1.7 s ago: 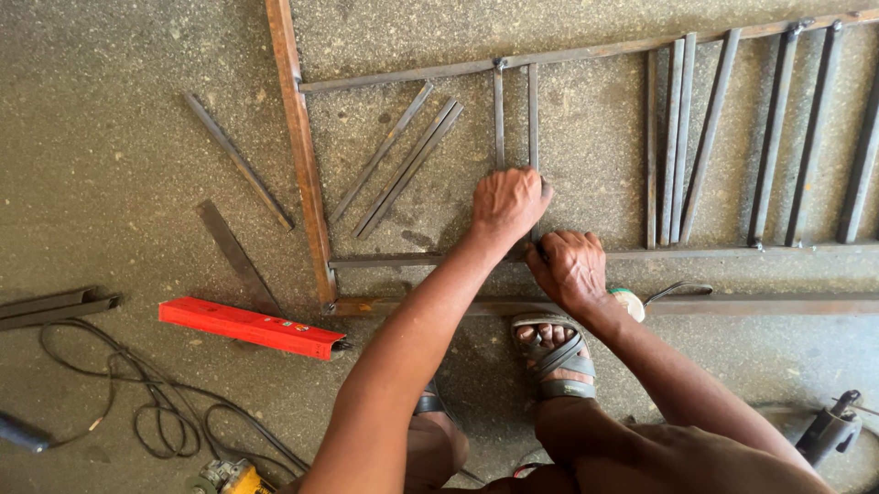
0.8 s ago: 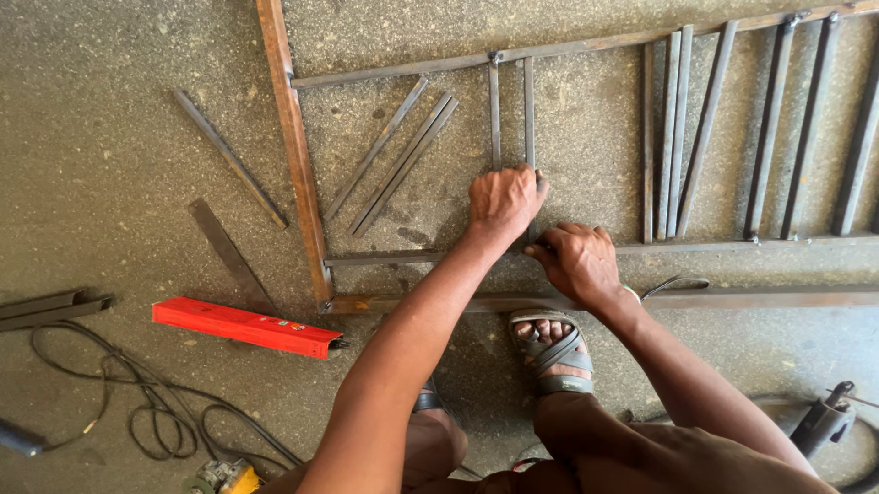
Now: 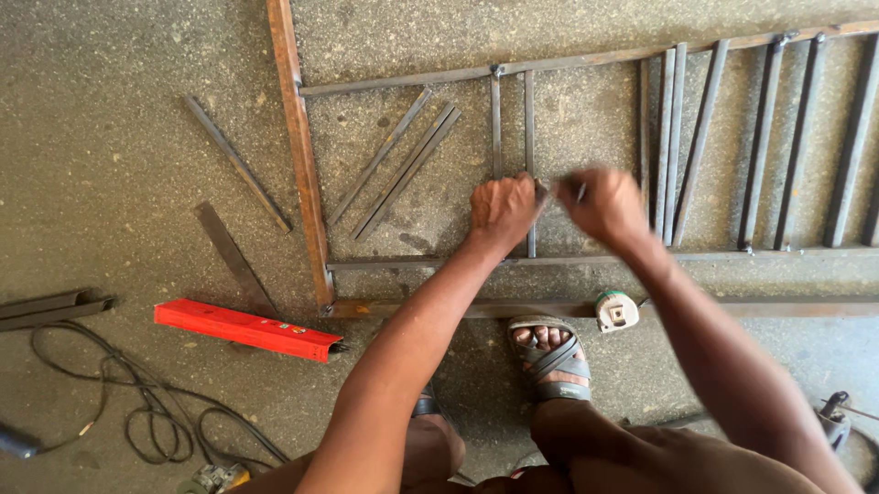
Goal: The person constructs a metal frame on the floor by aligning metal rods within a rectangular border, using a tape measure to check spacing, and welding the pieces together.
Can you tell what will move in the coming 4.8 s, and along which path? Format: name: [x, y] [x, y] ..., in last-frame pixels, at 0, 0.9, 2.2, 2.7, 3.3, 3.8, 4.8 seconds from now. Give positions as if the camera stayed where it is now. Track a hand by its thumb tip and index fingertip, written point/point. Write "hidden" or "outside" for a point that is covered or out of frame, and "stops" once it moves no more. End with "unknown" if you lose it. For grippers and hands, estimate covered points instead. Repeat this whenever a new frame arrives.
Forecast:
white and green tape measure: [617, 312] [617, 312] [617, 312] [611, 316] hidden hidden [697, 66]
right hand: [562, 181]/[564, 195] [528, 89]/[534, 81] [544, 97]/[548, 95] [606, 335]/[625, 293] [707, 435]/[673, 460] [709, 422]/[705, 447] [670, 95]/[673, 92]

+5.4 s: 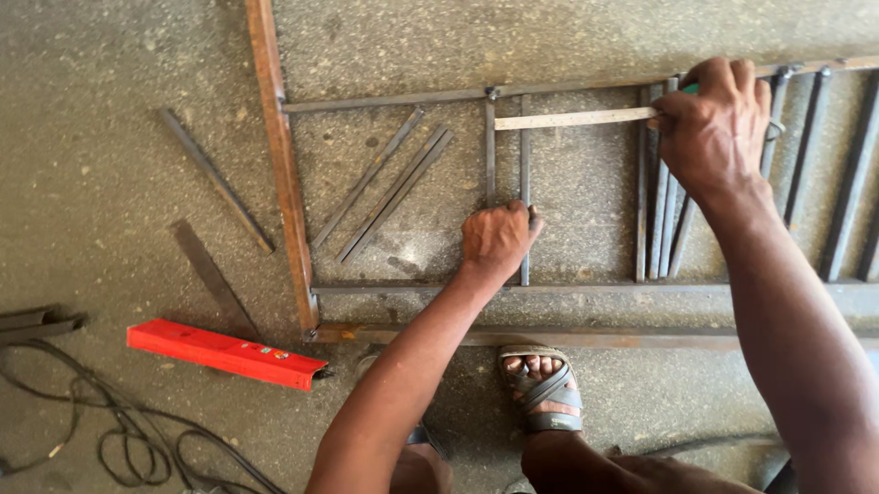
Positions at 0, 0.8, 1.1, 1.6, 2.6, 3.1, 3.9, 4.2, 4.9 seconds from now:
white and green tape measure: [691, 93] [573, 148] [557, 131] [552, 134] [573, 189] stops
gray square metal rod: [681, 240] [681, 240] [681, 240] [681, 240] [703, 173] [709, 156] [555, 201] [555, 201] [594, 197]
right hand: [663, 114]/[662, 114] [567, 142]/[578, 121] [560, 129]/[575, 110] [556, 131]/[566, 113] [666, 192]/[691, 200] [698, 186]/[696, 187] [560, 212]/[562, 191] [560, 212]/[562, 193] [600, 215]/[606, 195]

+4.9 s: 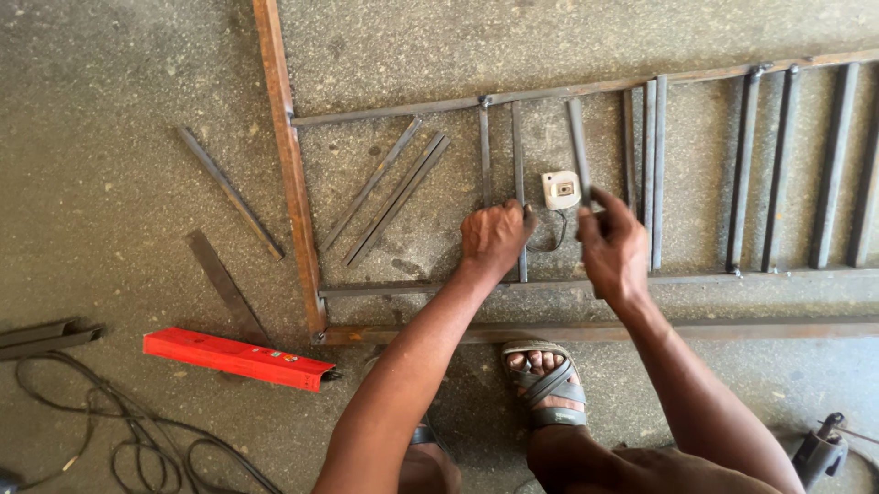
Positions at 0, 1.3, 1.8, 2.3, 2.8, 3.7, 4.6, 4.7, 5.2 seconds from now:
black welding electrode holder: [820, 451] [843, 455] [865, 412] [775, 377] [695, 343] [665, 322] [675, 320] [678, 322] [835, 316]
gray square metal rod: [585, 196] [727, 159] stops
right hand: [592, 212]/[597, 194] [793, 472]/[824, 484] [842, 419]/outside [814, 395]/[796, 337] [657, 356]/[740, 278] [634, 343]/[717, 253] [643, 333]/[728, 240] [645, 334]/[732, 241] [763, 318]/outside

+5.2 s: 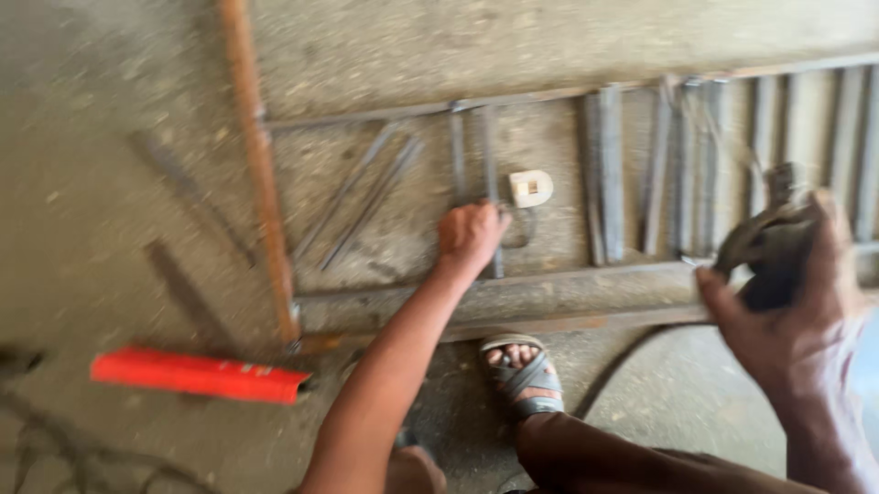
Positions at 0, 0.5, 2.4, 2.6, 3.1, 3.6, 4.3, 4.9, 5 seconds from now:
black welding electrode holder: [772, 254] outside outside outside outside [834, 363] [678, 309] [584, 274] [583, 273]
gray square metal rod: [492, 191] [512, 172] [496, 188] [501, 184] [494, 187] [491, 188] [485, 185] stops
left hand: [505, 209]/[487, 225] [524, 192]/[502, 204] [511, 206]/[490, 218] [513, 204]/[492, 215] [506, 208]/[487, 220] [503, 208]/[485, 220] [501, 209]/[478, 220] stops
right hand: [711, 275]/[821, 210] outside outside outside [826, 382]/outside unknown

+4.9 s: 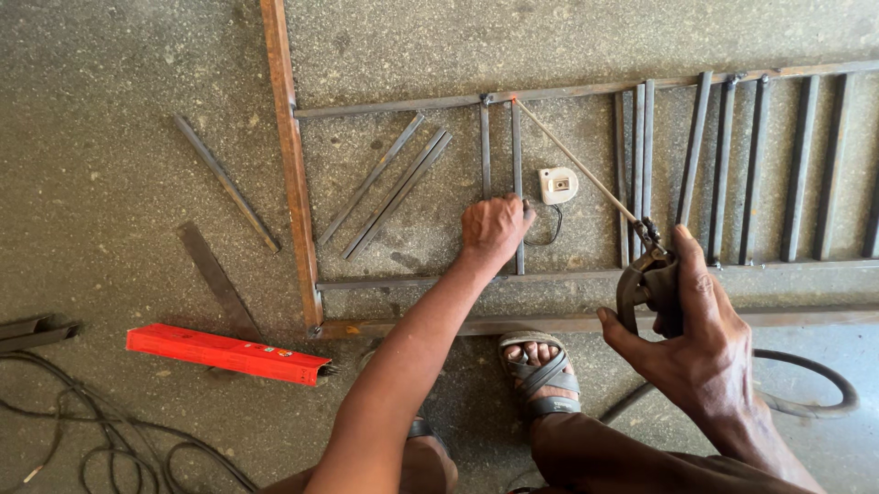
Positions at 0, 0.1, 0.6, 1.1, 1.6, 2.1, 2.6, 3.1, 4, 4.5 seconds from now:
white and green tape measure: [558, 185] [558, 185] [558, 185] [558, 185] [558, 185] [558, 185] [558, 185] [558, 185] [551, 179] [638, 330]
black welding electrode holder: [654, 288] [653, 286] [659, 281] [655, 286] [853, 333] [837, 429] [790, 423] [790, 417] [757, 420] [757, 420]
left hand: [533, 210]/[508, 221] [532, 211]/[507, 221] [520, 217]/[511, 222] [514, 210]/[505, 218] [535, 213]/[510, 221] [532, 204]/[510, 220] [517, 209]/[505, 223] [514, 205]/[504, 222] [514, 199]/[498, 214] [518, 211]/[493, 219]
right hand: [607, 316]/[686, 228] [606, 316]/[685, 227] [607, 313]/[682, 225] [603, 314]/[676, 227] [759, 344]/[830, 319] [788, 428]/[853, 443] [765, 418]/[798, 433] [744, 407]/[774, 417] [543, 200]/[569, 164] [681, 373]/[630, 329]

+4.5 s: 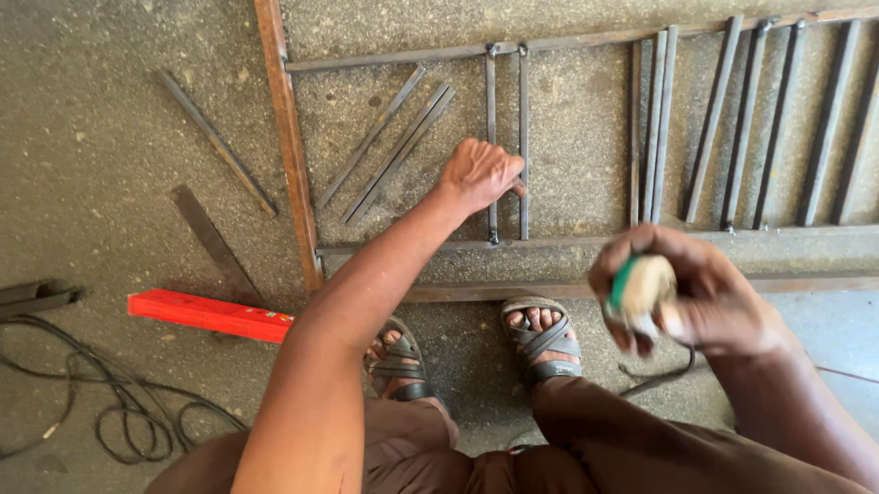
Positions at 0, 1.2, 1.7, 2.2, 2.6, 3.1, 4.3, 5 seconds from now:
white and green tape measure: [640, 292] hidden [685, 259] [661, 202] [659, 195] stops
left hand: [517, 169]/[491, 177] [519, 181]/[493, 162] [523, 179]/[503, 163] [525, 180]/[501, 163] [524, 176]/[499, 163] [529, 178]/[497, 167] [528, 172]/[505, 169] [527, 171]/[506, 167]
right hand: [661, 320]/[613, 277] [716, 470]/[707, 483] [654, 276]/[642, 267] [627, 215]/[633, 207] [626, 210]/[636, 204] stops

